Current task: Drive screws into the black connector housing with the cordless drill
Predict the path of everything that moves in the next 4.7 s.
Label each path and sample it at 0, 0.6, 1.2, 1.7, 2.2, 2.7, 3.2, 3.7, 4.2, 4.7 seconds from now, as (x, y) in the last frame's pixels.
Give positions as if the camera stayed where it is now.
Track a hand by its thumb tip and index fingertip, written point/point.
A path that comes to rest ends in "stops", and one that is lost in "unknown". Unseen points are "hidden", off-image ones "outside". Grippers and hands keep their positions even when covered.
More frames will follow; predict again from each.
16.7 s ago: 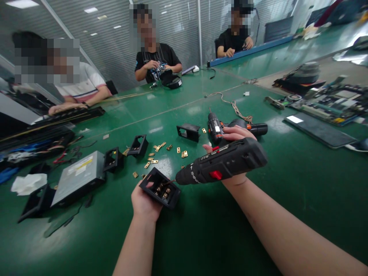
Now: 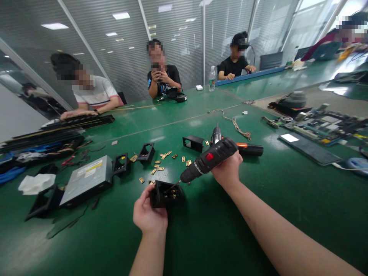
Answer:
black connector housing: (167, 195) (161, 189) (161, 189) (161, 189) (161, 188) (159, 189) (158, 188) (162, 190) (165, 189) (160, 188)
black cordless drill with red switch: (209, 159) (202, 161) (202, 158) (203, 161) (201, 160) (209, 163) (210, 162) (209, 166) (212, 166) (217, 159)
right hand: (211, 158)/(218, 148) (208, 162)/(214, 155) (207, 162)/(212, 156) (206, 163)/(212, 162) (206, 162)/(212, 159) (209, 162)/(214, 155) (209, 162)/(213, 157) (208, 164)/(211, 160) (209, 161)/(210, 154) (212, 156)/(216, 150)

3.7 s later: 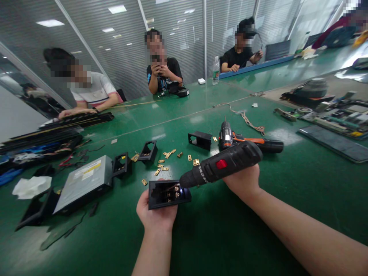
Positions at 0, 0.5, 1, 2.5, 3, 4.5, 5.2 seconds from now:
black cordless drill with red switch: (222, 165) (226, 165) (231, 157) (229, 158) (230, 158) (230, 159) (224, 159)
right hand: (220, 163)/(223, 158) (222, 159)/(223, 151) (225, 153)/(229, 146) (224, 156)/(229, 142) (224, 156)/(229, 143) (224, 154)/(228, 143) (223, 158)/(226, 153)

